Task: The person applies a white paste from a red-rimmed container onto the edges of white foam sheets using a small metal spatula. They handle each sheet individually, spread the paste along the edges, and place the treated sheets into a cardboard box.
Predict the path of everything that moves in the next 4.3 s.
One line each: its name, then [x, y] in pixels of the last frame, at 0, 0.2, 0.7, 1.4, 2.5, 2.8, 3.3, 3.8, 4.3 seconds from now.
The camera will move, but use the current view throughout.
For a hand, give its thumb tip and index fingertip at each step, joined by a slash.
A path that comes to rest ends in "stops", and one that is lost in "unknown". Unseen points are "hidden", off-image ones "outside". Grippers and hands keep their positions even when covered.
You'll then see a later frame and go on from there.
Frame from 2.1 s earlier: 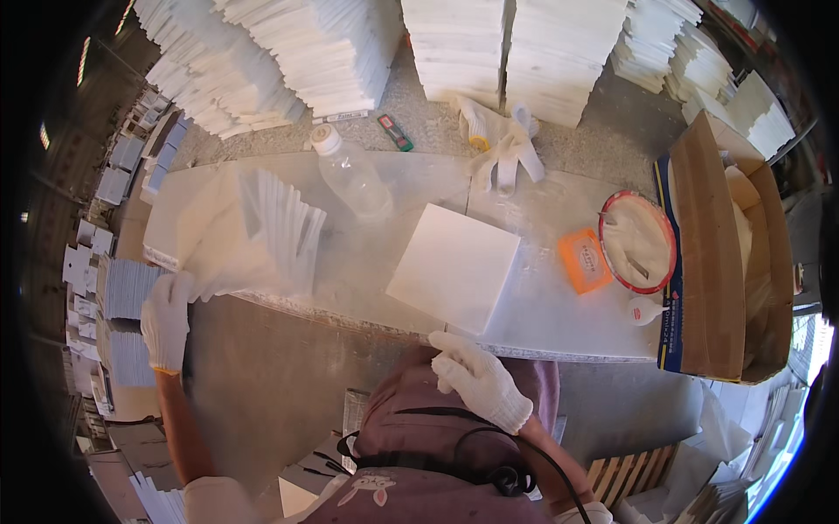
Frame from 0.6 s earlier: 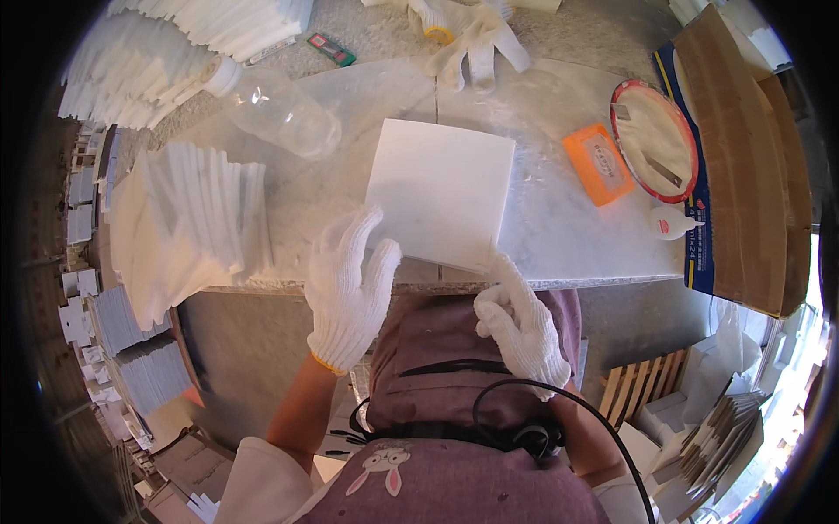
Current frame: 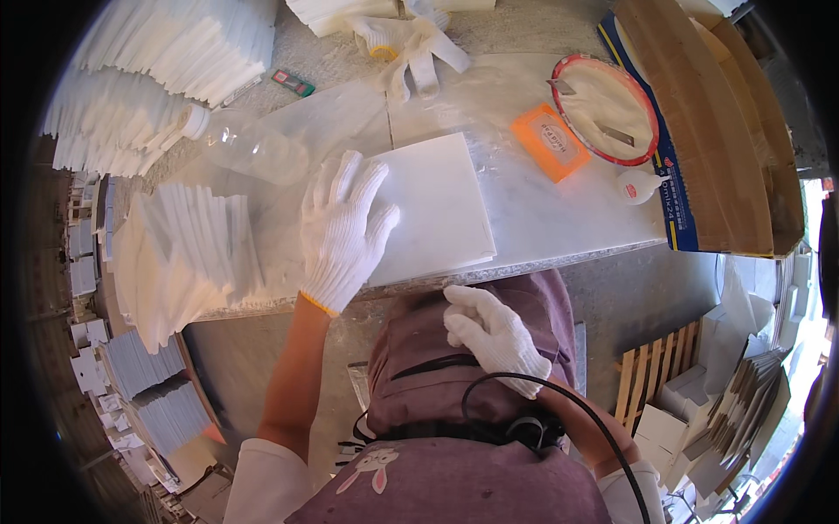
white square tile: [422, 210] [425, 210] [435, 248] [469, 259] [473, 283] [465, 213] [467, 197] [485, 179] [465, 169]
white square tile: [425, 212] [428, 213] [404, 267] stops
left hand: [386, 208]/[378, 168] [395, 200]/[385, 156] [380, 242]/[360, 213] [445, 240]/[432, 147] [438, 235]/[432, 162] [395, 174]/[361, 126] [409, 155]/[417, 159] [421, 135]/[430, 141] [411, 112]/[422, 122]
right hand: [453, 321]/[452, 294] [438, 306]/[439, 284] [450, 290]/[446, 277] [511, 283]/[507, 270] [523, 291]/[505, 272] [515, 238]/[498, 221] [518, 233]/[508, 215] [538, 209]/[527, 184] [507, 212]/[499, 197]

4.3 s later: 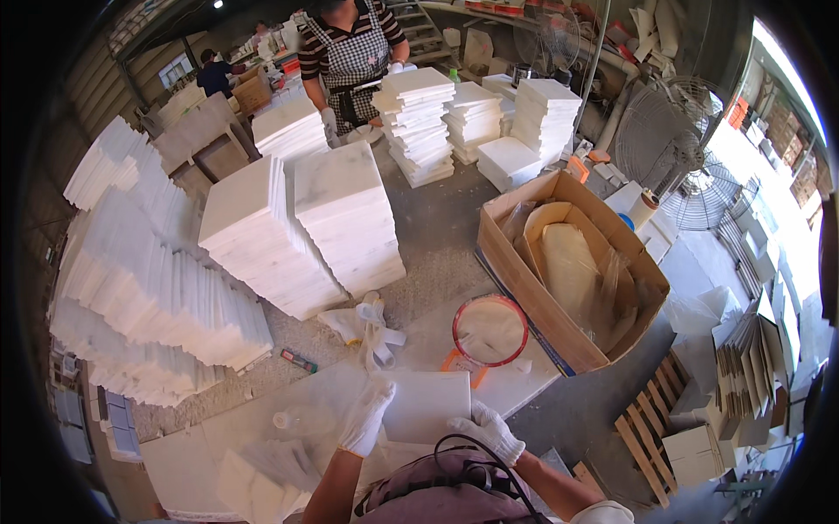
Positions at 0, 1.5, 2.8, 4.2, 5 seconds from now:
white square tile: [425, 407] [426, 408] [425, 402] [426, 397] [434, 369]
small metal spatula: [490, 350] [490, 350] [505, 347] [498, 347] [507, 344]
small white glue bottle: [520, 365] [544, 361] hidden hidden hidden
left hand: [389, 387]/[393, 381] [383, 383]/[385, 377] [389, 375]/[393, 372] [394, 368]/[400, 371] [408, 339]/[412, 344]
right hand: [450, 421]/[445, 411] [536, 368]/[545, 361] [511, 351]/[510, 344] [510, 351]/[509, 343] [524, 350]/[518, 343]

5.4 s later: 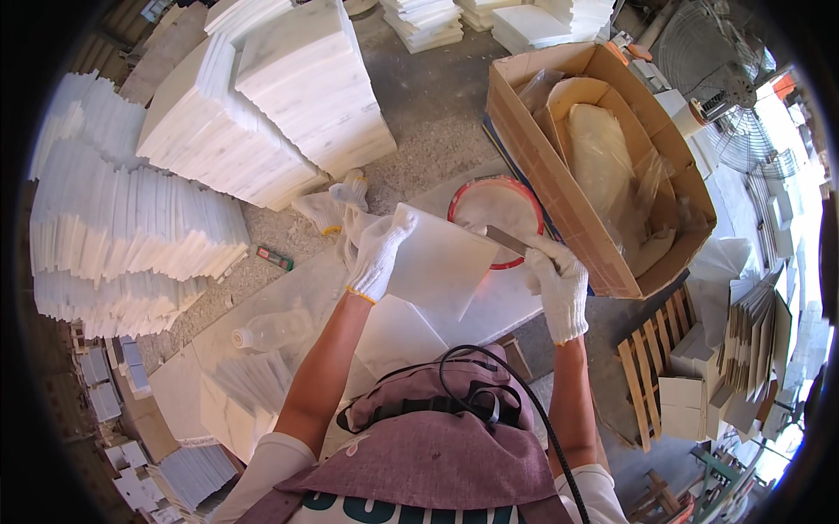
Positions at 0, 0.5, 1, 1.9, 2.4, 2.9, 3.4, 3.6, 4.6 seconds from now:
white square tile: [437, 262] [438, 262] [439, 263] [438, 267] [436, 268] [418, 284] [406, 308] [402, 320] [406, 323]
small metal spatula: [513, 244] [512, 245] [519, 248] [507, 248] [499, 249] [520, 264] [509, 247] [496, 243] [511, 253]
left hand: [408, 217]/[412, 224] [413, 216]/[417, 223] [414, 214]/[418, 225] [416, 215]/[418, 231] [412, 218]/[414, 233] [385, 237]/[390, 247] [370, 266]/[377, 278] [363, 285]/[375, 293] [369, 292]/[380, 302]
right hand: [534, 254]/[530, 243] [534, 256]/[532, 245] [537, 259]/[534, 248] [529, 258]/[526, 247] [519, 261]/[519, 252] [527, 272]/[528, 262] [515, 259]/[521, 246] [494, 283]/[505, 249] [454, 320]/[464, 312]

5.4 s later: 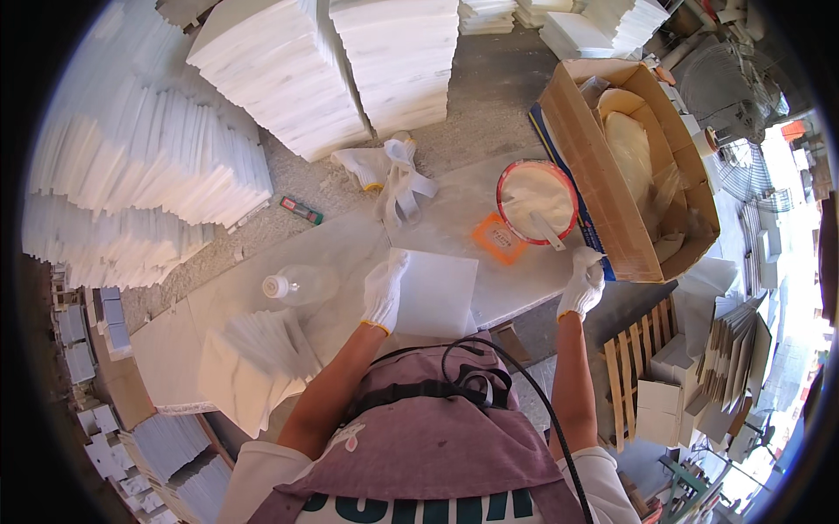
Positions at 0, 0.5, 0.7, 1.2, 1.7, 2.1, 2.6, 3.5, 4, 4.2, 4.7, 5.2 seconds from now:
small white glue bottle: [589, 258] [511, 294] [506, 295] [495, 292] [493, 291] [493, 291] [494, 290] [579, 286] [584, 263] stops
left hand: [403, 256]/[407, 267] [414, 248]/[415, 269] [419, 248]/[416, 271] [421, 248]/[417, 272] [422, 249]/[416, 275] [421, 248]/[412, 276] [420, 247]/[416, 274] [417, 250]/[417, 266] stops
right hand: [579, 257]/[583, 255] [509, 307]/[521, 282] [505, 309]/[514, 285] [499, 300]/[510, 281] [495, 293]/[505, 283] [493, 292]/[506, 279] [491, 290]/[507, 277] [569, 292]/[572, 282] [574, 262]/[590, 257] [571, 268]/[592, 261] [562, 289]/[584, 281] [542, 251]/[566, 229]

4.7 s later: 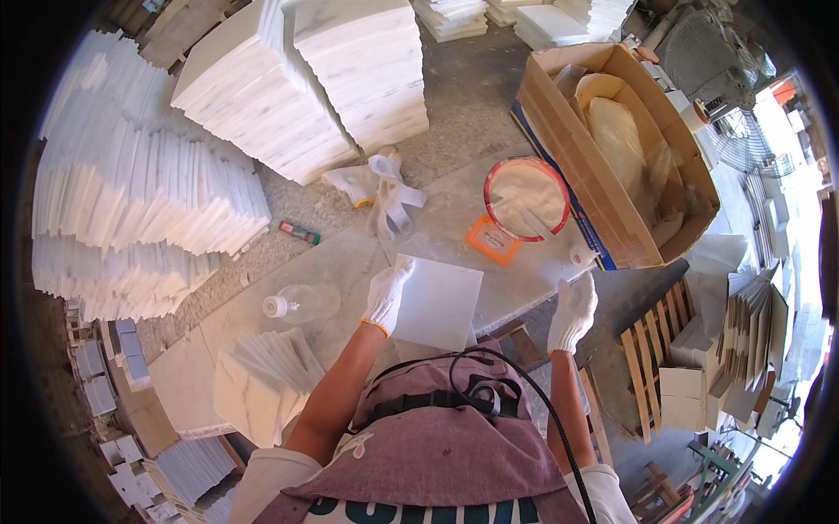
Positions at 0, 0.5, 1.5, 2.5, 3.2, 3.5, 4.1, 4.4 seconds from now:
white square tile: [435, 304] [435, 303] [458, 222] [468, 197] [429, 296] stops
small metal spatula: [539, 224] [538, 223] [539, 229] [555, 239] [502, 260] [504, 270] [497, 274] [497, 272]
left hand: [410, 261]/[414, 275] [408, 258]/[414, 273] [459, 167]/[445, 192] [493, 162]/[468, 165] [437, 251]/[426, 253] stops
right hand: [564, 284]/[586, 274] [538, 248]/[560, 223] [549, 241]/[550, 236] [554, 256]/[552, 260] [506, 297]/[504, 290] [503, 294]/[501, 287] [494, 281]/[494, 273] [493, 286]/[495, 277]

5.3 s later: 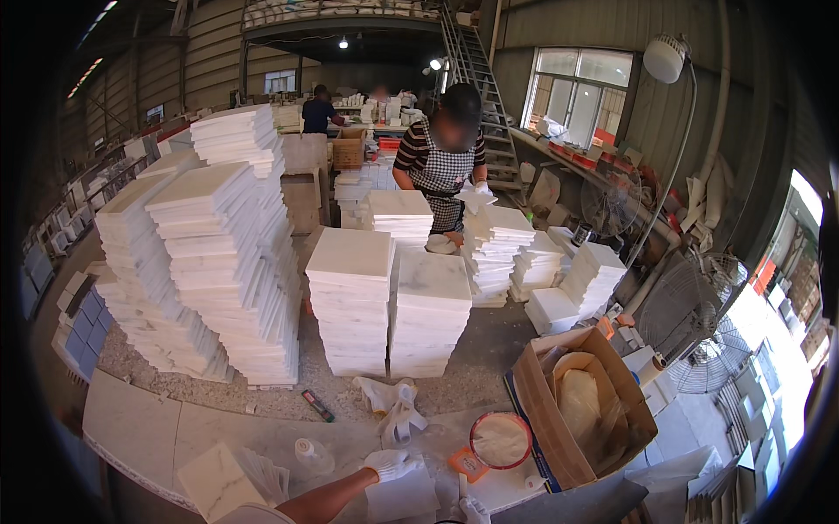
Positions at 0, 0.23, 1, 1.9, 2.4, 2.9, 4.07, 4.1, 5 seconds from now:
small metal spatula: [463, 487] [462, 488] [462, 487] [461, 490] [465, 493] [452, 492] [429, 496] stops
left hand: [418, 464]/[404, 463] [417, 463]/[404, 463] [426, 465]/[409, 468] [425, 477]/[412, 466] [423, 478]/[416, 460] [422, 481]/[425, 463] [404, 489]/[411, 473] stops
right hand: [451, 500]/[456, 493] [449, 499]/[455, 493] [456, 504]/[457, 499] [465, 501]/[460, 501] [473, 503]/[469, 505] [465, 505]/[464, 497] [450, 508]/[443, 496] stops

